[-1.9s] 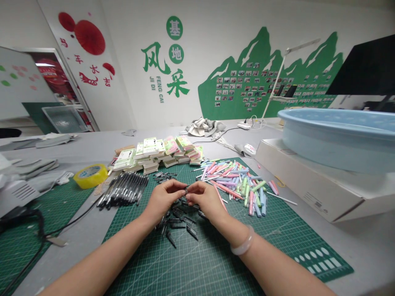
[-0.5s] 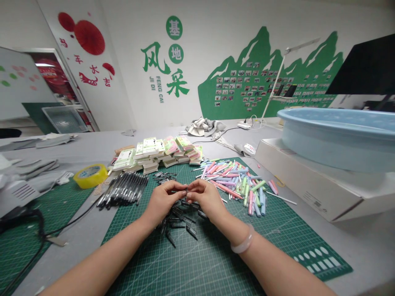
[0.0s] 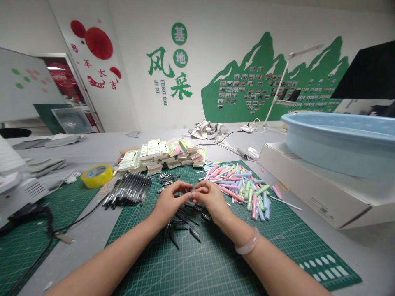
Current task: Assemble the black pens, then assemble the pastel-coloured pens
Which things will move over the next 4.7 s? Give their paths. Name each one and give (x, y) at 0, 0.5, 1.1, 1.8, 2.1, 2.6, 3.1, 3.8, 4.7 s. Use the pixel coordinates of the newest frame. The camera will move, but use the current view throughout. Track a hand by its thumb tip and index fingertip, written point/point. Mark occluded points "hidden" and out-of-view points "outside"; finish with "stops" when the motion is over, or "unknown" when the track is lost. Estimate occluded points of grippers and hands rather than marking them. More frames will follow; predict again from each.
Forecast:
small black pen tip piece: (191, 191) (167, 182) hidden hidden hidden hidden hidden hidden hidden
small clear and black pen part: hidden (194, 192) (197, 187) (195, 186) (202, 181) stops
left hand: (192, 195)/(193, 189) (168, 183)/(169, 181) (165, 205)/(167, 204) (176, 210)/(178, 205) (180, 220)/(188, 215) (177, 203)/(181, 204) (177, 196)/(181, 200) (174, 199)/(178, 199) (180, 205)/(182, 205)
right hand: (192, 195)/(197, 189) (194, 193)/(195, 188) (197, 190)/(196, 187) (198, 190)/(196, 188) (206, 184)/(204, 182) stops

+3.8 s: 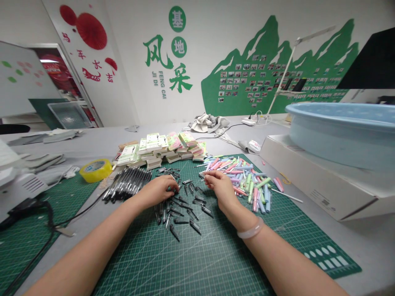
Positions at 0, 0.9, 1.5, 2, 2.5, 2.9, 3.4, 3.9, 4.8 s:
left hand: (173, 192)/(178, 193) (180, 199)/(181, 198) (180, 208)/(184, 204) (179, 195)/(184, 195) (168, 186)/(172, 188) (169, 186)/(173, 187) (170, 188)/(173, 187) (166, 188)/(165, 189) (167, 195)/(172, 191)

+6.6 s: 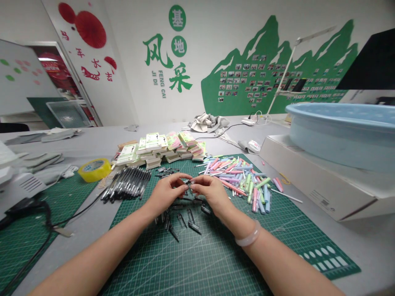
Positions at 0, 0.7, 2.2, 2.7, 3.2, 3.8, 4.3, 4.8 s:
pile of black pen caps: (181, 210) (181, 210) (181, 210) (181, 210) (172, 211) (165, 193) (157, 186) (151, 189)
left hand: (188, 187)/(192, 180) (188, 190)/(193, 182) (191, 192)/(195, 187) (171, 179)/(173, 177) (179, 190)/(181, 174) (196, 248)/(195, 206) (184, 217)/(197, 206) (174, 254)/(187, 222)
right hand: (192, 187)/(192, 183) (191, 190)/(191, 189) (188, 187)/(192, 190) (203, 180)/(200, 180) (183, 201)/(186, 181) (184, 180)/(179, 172) (194, 178)/(188, 178) (194, 190)/(189, 176)

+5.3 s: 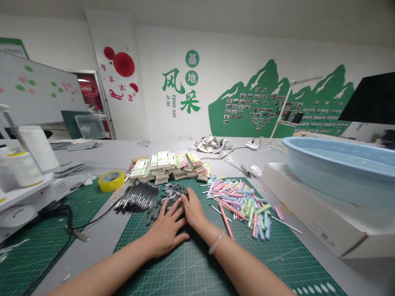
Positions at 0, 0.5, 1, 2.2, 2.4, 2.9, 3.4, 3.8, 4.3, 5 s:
pink pen: (225, 220) (225, 220) (225, 220) (225, 220) (225, 220) (227, 221) (230, 223) stops
white pen refill: hidden hidden hidden hidden hidden (214, 198) (215, 197) (217, 203) (222, 197) (215, 199)
left hand: (188, 237)/(195, 214) (189, 242)/(199, 219) (199, 225)/(206, 210) (200, 191)/(201, 193) (190, 194)/(191, 195) (213, 198)/(213, 197) (213, 199)/(212, 200) (209, 190)/(208, 191) (212, 190)/(209, 191) (209, 205)/(209, 204)
right hand: (183, 195)/(187, 187) (187, 190)/(188, 185) (204, 225)/(197, 221) (209, 219)/(206, 220) (209, 219)/(206, 220) (219, 211)/(213, 210) (219, 200)/(218, 198) (221, 192)/(222, 200) (228, 190)/(225, 196) (228, 189)/(223, 192)

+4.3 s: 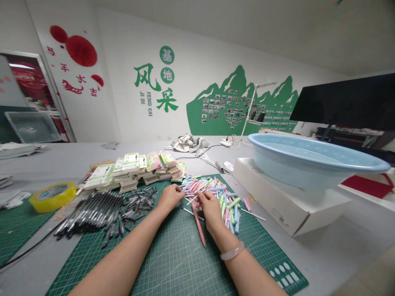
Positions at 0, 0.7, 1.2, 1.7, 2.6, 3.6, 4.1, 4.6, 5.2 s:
white pen refill: (193, 198) (185, 201) (186, 203) (184, 214) (169, 214) (172, 208) (172, 206) hidden hidden
pastel purple pen barrel: hidden hidden hidden hidden hidden hidden (196, 206) (178, 222) (168, 228)
left hand: (183, 192)/(181, 193) (178, 210)/(179, 208) (184, 211)/(182, 212) (170, 201)/(172, 202) (176, 214)/(175, 213) (173, 209)/(171, 207) (173, 208)/(172, 207) (174, 208)/(174, 208) (185, 208)/(189, 203)
right hand: (198, 190)/(195, 196) (196, 190)/(192, 194) (186, 202)/(183, 200) (198, 190)/(197, 195) (202, 189)/(200, 189) (206, 188)/(207, 190) (196, 193)/(197, 197) (174, 213)/(174, 212) (164, 233)/(165, 229)

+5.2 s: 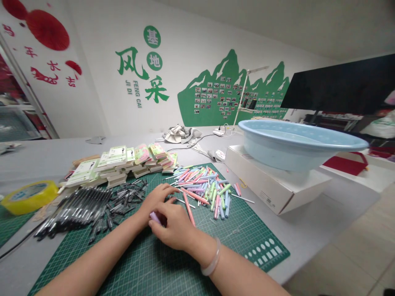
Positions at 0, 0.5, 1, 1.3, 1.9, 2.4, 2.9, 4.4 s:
pink pen: (189, 209) (194, 220) (190, 212) (189, 210) (189, 209) (191, 205) hidden hidden
pastel purple pen barrel: (156, 219) (156, 221) (157, 219) (156, 219) (157, 218) (158, 216) (164, 212) (172, 204)
left hand: (175, 198)/(180, 193) (196, 214)/(205, 200) (187, 205)/(194, 195) (185, 202)/(193, 193) (188, 202)/(194, 193) (190, 206)/(196, 192) (200, 205)/(207, 196) (207, 186)/(206, 183)
right hand: (152, 223)/(153, 220) (152, 225)/(147, 217) (153, 223)/(151, 216) (153, 223)/(151, 215) (154, 222)/(151, 215) (155, 218)/(153, 211) (159, 214)/(156, 205) (168, 204)/(165, 197)

